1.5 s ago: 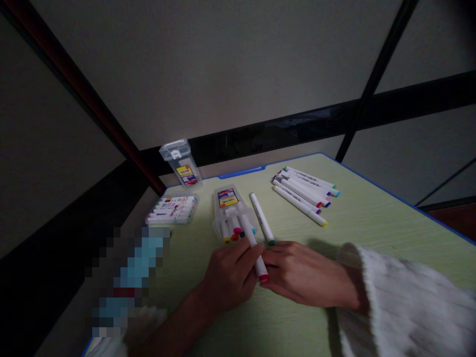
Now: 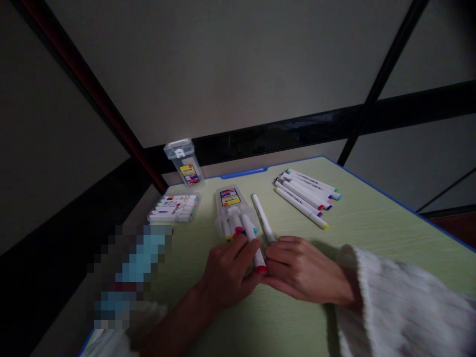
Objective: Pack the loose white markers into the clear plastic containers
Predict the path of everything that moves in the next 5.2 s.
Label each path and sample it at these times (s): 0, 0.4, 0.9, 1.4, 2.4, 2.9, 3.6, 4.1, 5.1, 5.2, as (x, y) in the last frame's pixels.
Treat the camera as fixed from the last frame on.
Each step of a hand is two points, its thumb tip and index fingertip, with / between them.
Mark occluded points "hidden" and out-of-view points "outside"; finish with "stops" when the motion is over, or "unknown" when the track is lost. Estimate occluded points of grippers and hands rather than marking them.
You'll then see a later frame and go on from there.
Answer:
white marker with red ends: (253, 241) (253, 238) (252, 236) (252, 232) (249, 227) (248, 227) (247, 224) stops
left hand: (263, 264)/(262, 244) (256, 257)/(263, 239) (256, 255)/(261, 237) (260, 259)/(267, 247) (255, 252)/(263, 233) (254, 253)/(260, 235) (254, 252)/(258, 228) (255, 252)/(259, 226) (254, 253)/(259, 251) (254, 252)/(256, 257)
right hand: (259, 276)/(268, 275) (266, 270)/(274, 274) (264, 265)/(273, 271) (264, 258)/(268, 264) (262, 256)/(266, 259) (263, 256)/(265, 258) (263, 256)/(259, 255) (262, 256)/(263, 258) (263, 255)/(267, 261) (266, 251)/(269, 257)

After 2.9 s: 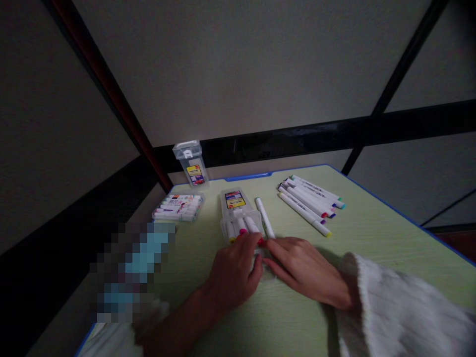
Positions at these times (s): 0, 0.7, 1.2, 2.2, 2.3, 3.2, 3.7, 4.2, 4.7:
left hand: (257, 256)/(264, 238) (257, 254)/(262, 231) (258, 255)/(263, 230) (257, 255)/(262, 254) (257, 254)/(259, 260) (275, 291)/(259, 306) (278, 289)/(261, 305) stops
right hand: (265, 259)/(267, 262) (265, 259)/(262, 258) (265, 259)/(265, 261) (266, 258)/(269, 264) (269, 254)/(271, 261) (277, 238)/(272, 227) (280, 243)/(272, 227) (280, 241)/(272, 226) (279, 237)/(273, 224)

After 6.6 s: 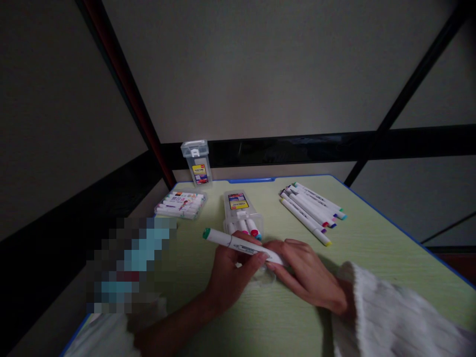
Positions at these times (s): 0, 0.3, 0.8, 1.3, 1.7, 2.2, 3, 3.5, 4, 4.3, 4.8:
white marker with green ends: (251, 250) (252, 249) (252, 250) (257, 251) (257, 252) (261, 256) (271, 261) stops
left hand: (265, 254)/(258, 250) (258, 244)/(259, 248) (235, 231)/(256, 250) (249, 241)/(262, 249) (245, 235)/(258, 250) (244, 233)/(257, 250) (253, 235)/(255, 267) (256, 236)/(255, 267) stops
right hand: (272, 265)/(263, 256) (270, 264)/(263, 255) (271, 266)/(264, 258) (270, 264)/(264, 258) (272, 266)/(258, 256) (279, 276)/(264, 255) (285, 283)/(275, 268) (286, 281)/(278, 272) stops

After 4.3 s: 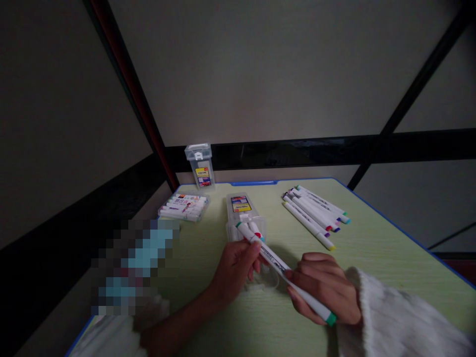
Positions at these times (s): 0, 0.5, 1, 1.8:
right hand: (291, 282)/(282, 278) (290, 283)/(282, 279) (290, 283)/(282, 280) (281, 277)/(272, 272)

